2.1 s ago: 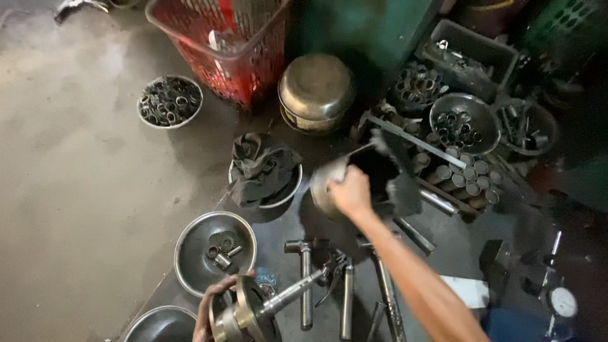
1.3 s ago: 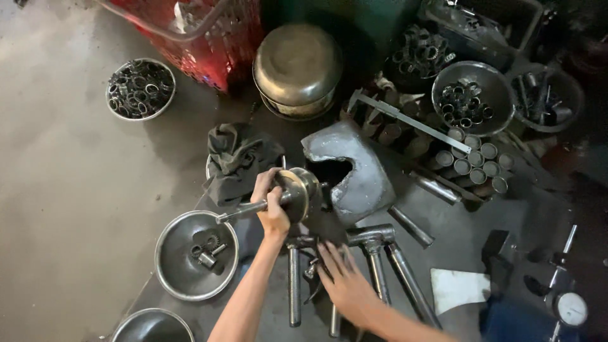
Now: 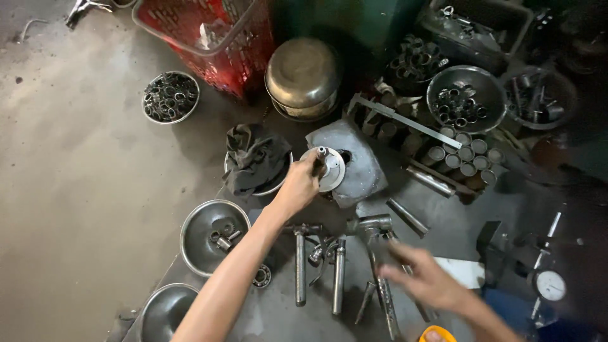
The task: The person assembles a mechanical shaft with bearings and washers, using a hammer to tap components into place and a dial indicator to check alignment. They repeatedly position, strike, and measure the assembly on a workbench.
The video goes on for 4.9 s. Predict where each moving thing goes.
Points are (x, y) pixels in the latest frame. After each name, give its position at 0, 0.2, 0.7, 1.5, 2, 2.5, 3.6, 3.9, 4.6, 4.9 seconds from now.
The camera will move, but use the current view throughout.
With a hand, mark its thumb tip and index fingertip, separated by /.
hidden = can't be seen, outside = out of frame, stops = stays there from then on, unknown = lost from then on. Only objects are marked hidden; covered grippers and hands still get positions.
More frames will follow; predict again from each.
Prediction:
steel crankshaft with connecting rod: (326, 169) (325, 168) (325, 177) (320, 169) (320, 168) (315, 172) (319, 172) (324, 173) (282, 193) (255, 244)
steel drift rod: (397, 253) (376, 185) (320, 147) (326, 143) (333, 148) (333, 154) (329, 138) (347, 141) (367, 262) (367, 266)
large steel hammer: (379, 261) (379, 261) (379, 261) (381, 240) (379, 120) hidden (367, 244) (375, 241) stops
left hand: (315, 172)/(321, 153) (319, 170)/(324, 148) (336, 167)/(334, 156) (337, 158)/(332, 149) (339, 161)/(339, 154) (338, 169)/(335, 158) (335, 158)/(335, 146) (340, 165)/(343, 151) (226, 178)/(237, 200) (180, 229)/(196, 257)
right hand: (382, 272)/(375, 256) (386, 212)/(383, 180) (330, 143)/(324, 135) (383, 253)/(388, 248) (394, 136)/(384, 153) (406, 162)/(406, 181) (363, 257)/(375, 248) (342, 156)/(352, 121) (375, 278)/(380, 265) (300, 254)/(297, 218)

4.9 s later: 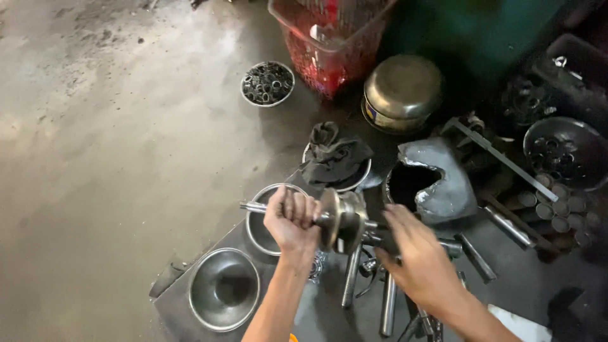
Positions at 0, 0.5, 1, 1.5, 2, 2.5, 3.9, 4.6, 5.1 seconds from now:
steel crankshaft with connecting rod: (340, 221) (386, 244) (320, 254) (312, 245) (367, 251) (372, 275) (371, 280) (371, 277) (370, 269)
steel drift rod: (420, 291) (423, 297) (426, 304) stops
vernier caliper: (502, 159) (502, 159) (502, 159) (495, 154) (577, 155) (484, 278) (473, 270) (468, 266) (459, 253)
left hand: (279, 186)/(285, 217) (333, 194)/(346, 221) (300, 240)/(298, 224) (278, 248)/(292, 239) (323, 234)/(357, 211) (325, 256)/(364, 231) (327, 260)/(364, 235) (327, 256)/(362, 236) (330, 246)/(363, 229)
right hand: (380, 245)/(389, 209) (386, 266)/(389, 252) (495, 174)/(496, 165) (515, 177)/(516, 161) (572, 199)/(587, 178) (463, 296)/(456, 252) (441, 288)/(427, 244) (436, 283)/(421, 238) (429, 270)/(416, 232)

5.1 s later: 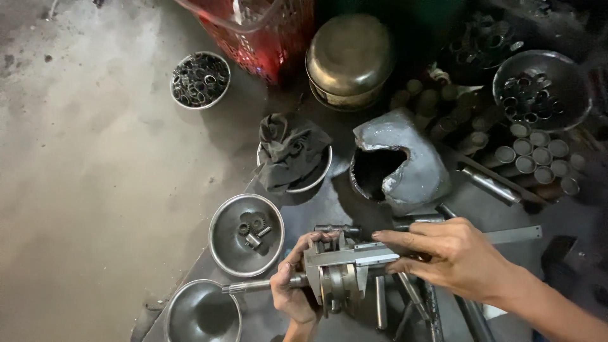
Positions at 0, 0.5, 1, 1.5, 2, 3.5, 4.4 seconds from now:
steel crankshaft with connecting rod: (333, 279) (309, 222) (350, 185) (376, 175) (373, 177) (372, 180) (362, 175)
steel drift rod: (413, 295) (413, 295) (413, 295) (413, 295) (393, 278) (388, 154) (390, 161)
large steel hammer: (428, 285) (428, 285) (428, 285) (428, 285) (428, 285) (462, 265) hidden
vernier caliper: (420, 247) (490, 132) (473, 121) (467, 129) stops
left hand: (286, 266)/(321, 235) (267, 220)/(287, 192) (319, 179)/(329, 164) (381, 157)/(343, 133) (368, 177)/(369, 157) (389, 166)/(386, 156) (391, 175)/(389, 157)
right hand: (392, 271)/(372, 234) (466, 126)/(476, 113) (458, 112)/(463, 101) (482, 227)/(482, 224) (388, 286)/(396, 286) (452, 283)/(452, 286) (584, 188)/(580, 175)

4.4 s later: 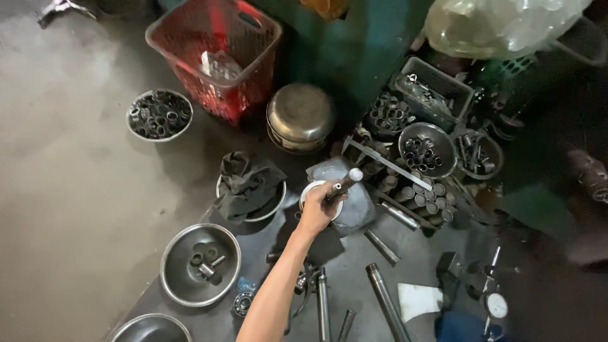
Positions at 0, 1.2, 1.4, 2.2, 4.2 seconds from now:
steel crankshaft with connecting rod: (323, 199) (326, 208) (323, 209) (299, 236) (291, 298)
steel drift rod: (346, 184) (329, 179) (333, 173) (354, 298) (335, 318)
left hand: (345, 198)/(343, 183) (339, 194)/(338, 180) (333, 194)/(334, 183) (248, 212)/(256, 237) (251, 286)/(279, 264)
right hand: (463, 194)/(460, 186) (367, 235)/(380, 214) (340, 181)/(337, 174) (368, 301)/(374, 277) unknown

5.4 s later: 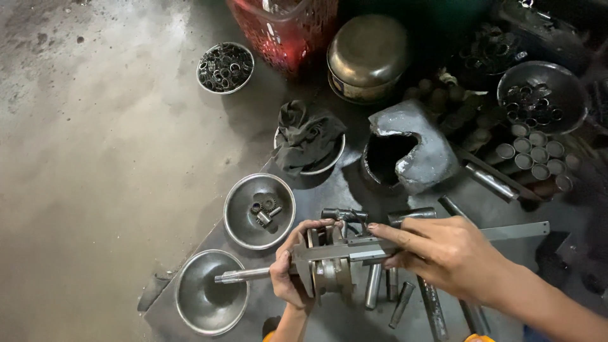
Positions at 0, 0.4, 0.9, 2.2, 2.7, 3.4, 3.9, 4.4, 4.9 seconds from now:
steel crankshaft with connecting rod: (327, 266) (328, 267) (330, 266) (293, 263) (305, 244) (311, 274) (315, 286) (329, 273) (328, 268)
vernier caliper: (418, 242) (421, 242) (416, 239) (491, 111) (483, 100) (482, 122) stops
left hand: (284, 255)/(320, 222) (286, 256)/(319, 222) (287, 255)/(318, 222) (262, 255)/(289, 239) (265, 237)/(290, 211) (262, 259)/(295, 222) (259, 267)/(298, 229) (263, 263)/(306, 226) (269, 258)/(313, 222)
right hand: (392, 266)/(371, 223) (389, 266)/(366, 223) (388, 263)/(369, 226) (463, 113)/(472, 98) (497, 132)/(498, 131) (356, 289)/(339, 287) (372, 217)/(348, 197) (361, 250)/(347, 243) (365, 310)/(349, 308)

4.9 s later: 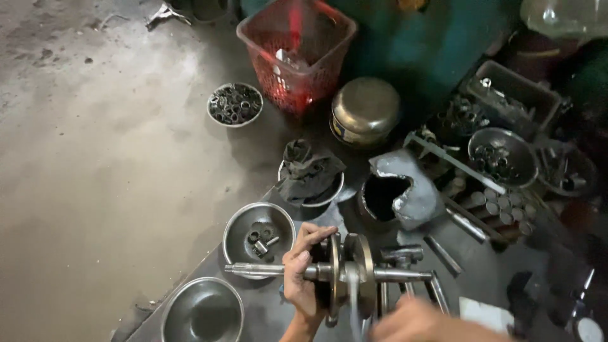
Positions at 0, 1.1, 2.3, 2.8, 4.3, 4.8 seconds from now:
steel crankshaft with connecting rod: (350, 274) (352, 285) (322, 293) (323, 299) (357, 293) outside
left hand: (304, 261)/(336, 233) (307, 266)/(336, 241) (315, 271)/(328, 252) (325, 280)/(335, 265) (325, 266)/(351, 255) (494, 310)/(509, 286)
right hand: (380, 312)/(365, 312) (391, 306)/(379, 301) (405, 285)/(380, 270) (372, 284)/(329, 282) (369, 241)/(373, 247) (607, 330)/(566, 323)

